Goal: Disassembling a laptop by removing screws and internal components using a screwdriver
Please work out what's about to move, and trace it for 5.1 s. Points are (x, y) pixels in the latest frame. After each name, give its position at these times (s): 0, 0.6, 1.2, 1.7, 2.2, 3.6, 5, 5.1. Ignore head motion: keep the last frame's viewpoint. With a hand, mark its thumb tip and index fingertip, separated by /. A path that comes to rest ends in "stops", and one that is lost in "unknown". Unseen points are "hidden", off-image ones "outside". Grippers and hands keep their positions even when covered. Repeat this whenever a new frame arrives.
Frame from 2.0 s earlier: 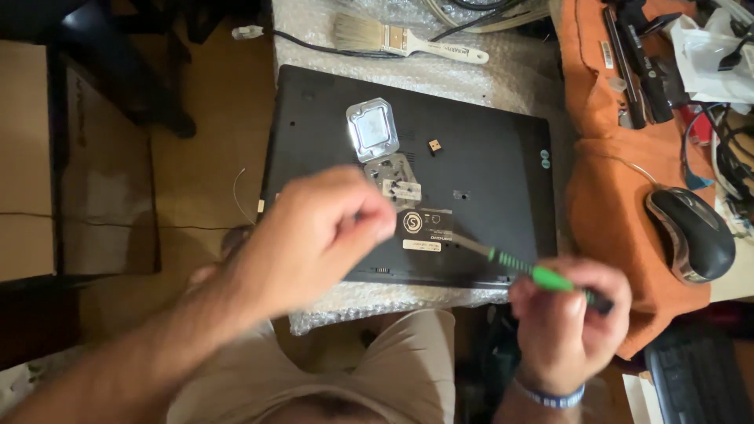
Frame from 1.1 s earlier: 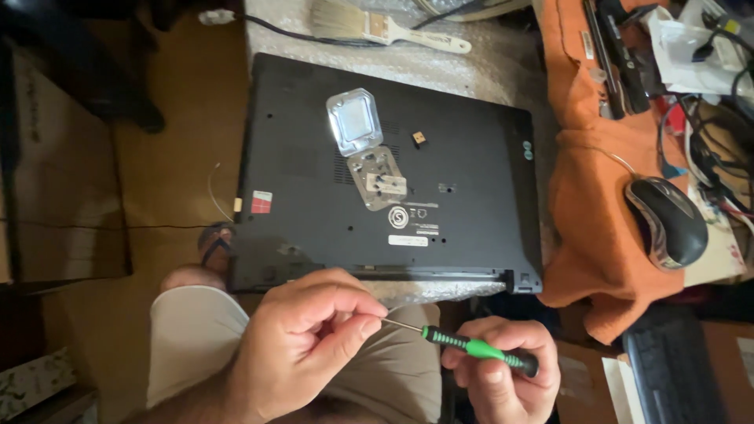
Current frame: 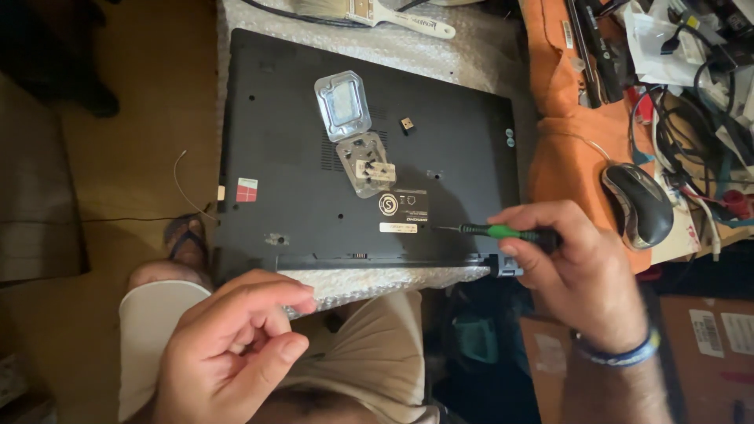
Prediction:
green and black screwdriver: (495, 232) (475, 217) (475, 210) (471, 214) (473, 208) (442, 320) (440, 224) (428, 221)
left hand: (298, 336)/(309, 301) (161, 304)/(178, 270) (343, 163)/(336, 176) (342, 162)/(353, 176) (344, 170)/(349, 180) (310, 287)/(319, 290) (274, 293)/(238, 216) (249, 289)/(218, 222)
right hand: (513, 237)/(533, 219) (481, 224)/(506, 195) (467, 223)/(499, 196) (465, 220)/(499, 190) (455, 225)/(476, 196) (445, 341)/(469, 320) (443, 239)/(464, 216) (428, 233)/(447, 213)

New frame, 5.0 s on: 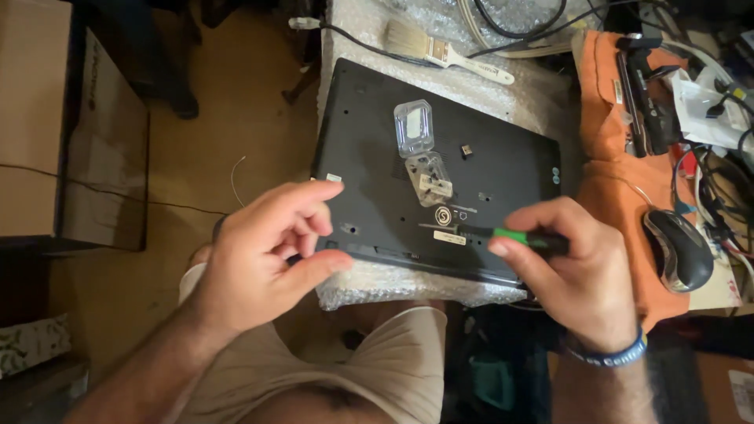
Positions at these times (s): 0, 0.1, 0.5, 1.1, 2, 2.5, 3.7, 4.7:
green and black screwdriver: (495, 234) (483, 231) (474, 224) (450, 190) (440, 194) (435, 198) (509, 189) (538, 229)
left hand: (354, 266)/(341, 196) (333, 259)/(322, 200) (300, 250)/(293, 209) (356, 188)/(358, 170) (355, 216)/(357, 192) (344, 238)/(350, 215) (306, 246)/(314, 224) (423, 231)/(422, 210)
right hand: (496, 247)/(517, 230) (482, 241)/(501, 226) (469, 232)/(488, 220) (423, 204)/(472, 182) (410, 209)/(463, 186) (421, 216)/(447, 185) (512, 199)/(527, 180) (540, 249)/(554, 231)

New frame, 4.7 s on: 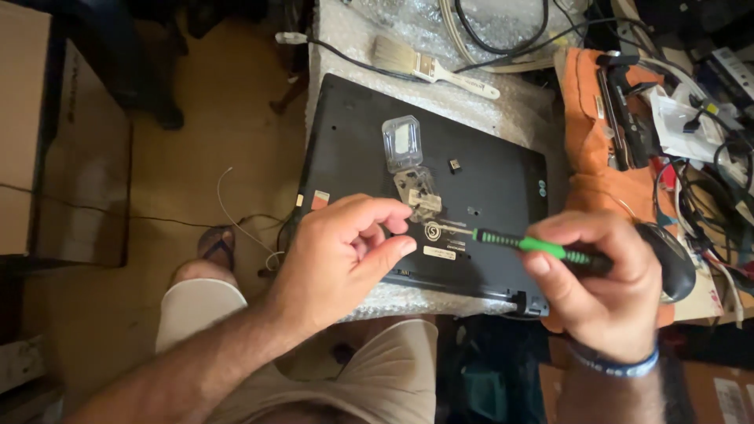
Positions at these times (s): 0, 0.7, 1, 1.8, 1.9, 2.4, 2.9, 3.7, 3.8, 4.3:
green and black screwdriver: (521, 243) (538, 293) (500, 323) (536, 317) (562, 286) (538, 216) (530, 206) (506, 206) (514, 203) (501, 203)
left hand: (407, 246)/(406, 224) (425, 259)/(423, 261) (421, 290)/(419, 293) (428, 293)/(435, 275) (419, 301)/(424, 257) (356, 300)/(349, 259) (350, 297)/(341, 264) (423, 211)/(422, 217) (423, 202)/(430, 213) (423, 226)/(442, 223)
right hand: (523, 263)/(537, 244) (546, 312)/(566, 296) (512, 339)/(525, 326) (551, 332)/(560, 321) (569, 299)/(583, 293) (546, 223)/(556, 215) (534, 210)/(548, 194) (507, 196)/(552, 193) (507, 201)/(538, 193) (501, 198)/(546, 186)

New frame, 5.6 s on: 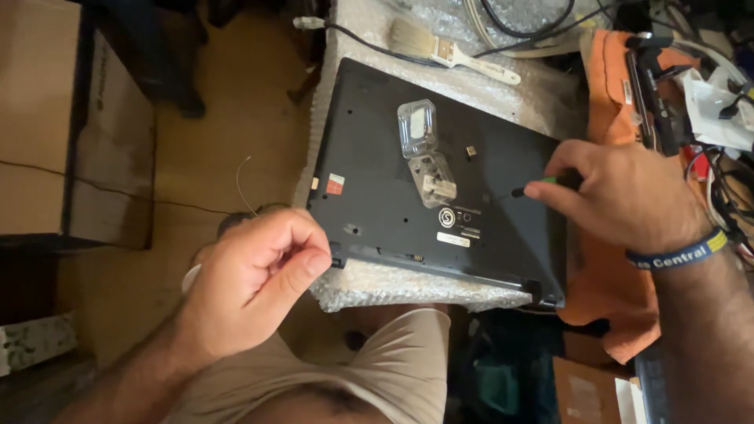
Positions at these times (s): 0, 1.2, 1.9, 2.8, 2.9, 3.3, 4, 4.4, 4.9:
green and black screwdriver: (536, 186) (455, 324) (449, 295) (417, 238) (414, 234) (383, 220) (394, 211) (385, 219) (376, 225)
left hand: (324, 252)/(320, 267) (365, 303)/(364, 303) (355, 285)/(348, 284) (251, 269)/(254, 228) (257, 265)/(259, 228) (319, 272)/(311, 227) (328, 250)/(333, 215) stops
right hand: (531, 195)/(564, 175) (457, 341)/(469, 323) (461, 310)/(475, 289) (420, 250)/(429, 236) (417, 245)/(427, 231) (370, 235)/(404, 210) (353, 227)/(411, 210) (342, 231)/(418, 210) (355, 245)/(390, 214)

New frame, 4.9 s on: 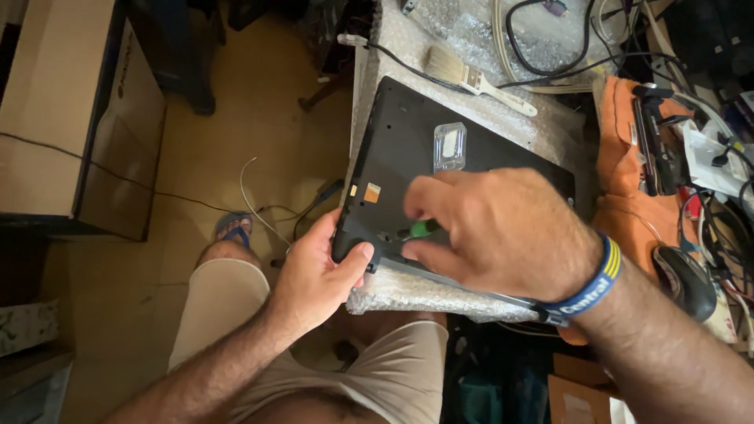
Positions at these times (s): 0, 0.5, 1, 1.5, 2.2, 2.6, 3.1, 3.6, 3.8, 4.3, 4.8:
green and black screwdriver: (419, 228) (415, 230) (446, 216) (536, 214) (533, 218) (544, 245) (539, 262) (544, 282) (542, 284) (530, 247) (446, 204)
left hand: (365, 246)/(367, 218) (366, 247)/(367, 216) (365, 250)/(350, 200) (388, 268)/(390, 244) (389, 274)/(392, 244) (447, 234)/(448, 211) (460, 240)/(457, 233) (464, 264)/(468, 253) (462, 264)/(467, 252) (421, 258)/(420, 179) (347, 208)/(352, 195)
right hand: (399, 246)/(434, 219) (402, 247)/(426, 213) (434, 239)/(469, 213) (531, 220)/(550, 213) (525, 226)/(542, 220) (544, 252)/(563, 244) (536, 274)/(555, 264) (555, 297)/(567, 288) (553, 298)/(564, 289) (545, 260)/(557, 248) (445, 217)/(461, 200)

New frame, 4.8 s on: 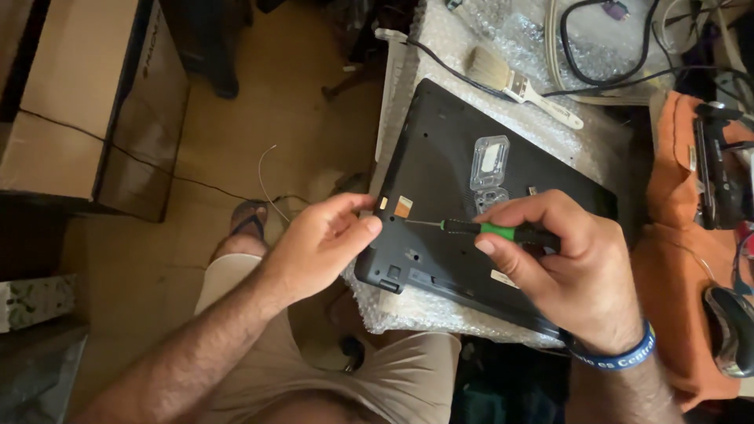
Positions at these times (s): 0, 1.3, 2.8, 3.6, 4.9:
green and black screwdriver: (485, 230) (430, 205) (419, 212) (679, 253) (557, 287)
black laptop: (489, 219) (489, 219) (489, 219) (493, 225) (484, 251)
clear plastic screw case: (490, 185) hidden hidden (498, 190) (485, 221)
left hand: (374, 221)/(379, 205) (383, 233)/(385, 235) (381, 234)/(396, 226) (386, 221)/(387, 231) (369, 277)/(359, 263)
right hand: (483, 245)/(503, 227) (412, 216)/(450, 199) (403, 228)/(436, 190) (661, 277)/(682, 269) (561, 299)/(575, 291)

